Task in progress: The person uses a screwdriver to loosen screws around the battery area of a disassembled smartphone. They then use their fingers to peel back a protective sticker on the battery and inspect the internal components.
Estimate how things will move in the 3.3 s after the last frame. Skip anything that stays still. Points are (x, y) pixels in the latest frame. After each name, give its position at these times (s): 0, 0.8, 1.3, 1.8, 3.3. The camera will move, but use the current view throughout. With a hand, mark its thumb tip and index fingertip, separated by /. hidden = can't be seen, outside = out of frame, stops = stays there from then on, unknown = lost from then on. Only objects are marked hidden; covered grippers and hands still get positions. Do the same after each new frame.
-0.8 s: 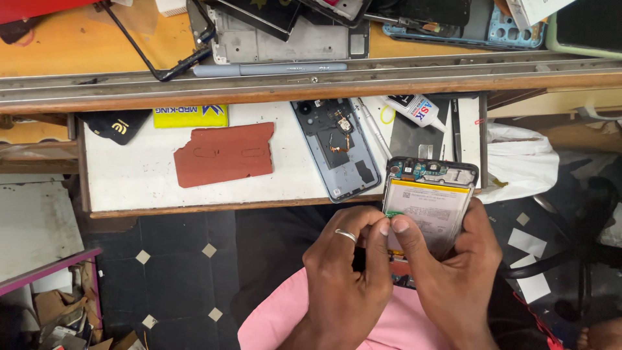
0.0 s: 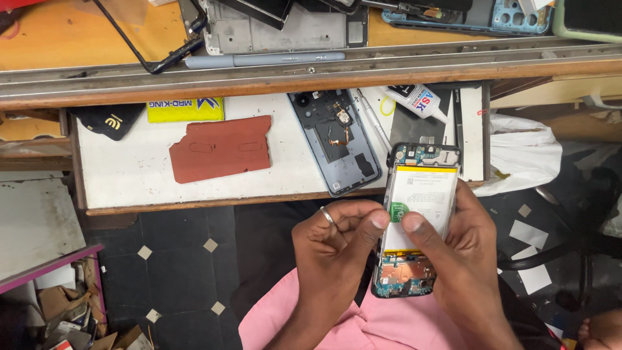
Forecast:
opened smartphone with exposed battery: (416, 218) (410, 214) (410, 223) (382, 204) (394, 324)
left hand: (379, 219)/(380, 211) (371, 196)/(380, 182) (361, 178)/(430, 167) (357, 193)/(389, 146) (390, 301)/(407, 274)
right hand: (408, 216)/(416, 180) (396, 222)/(431, 181) (397, 226)/(457, 167) (380, 237)/(390, 225) outside

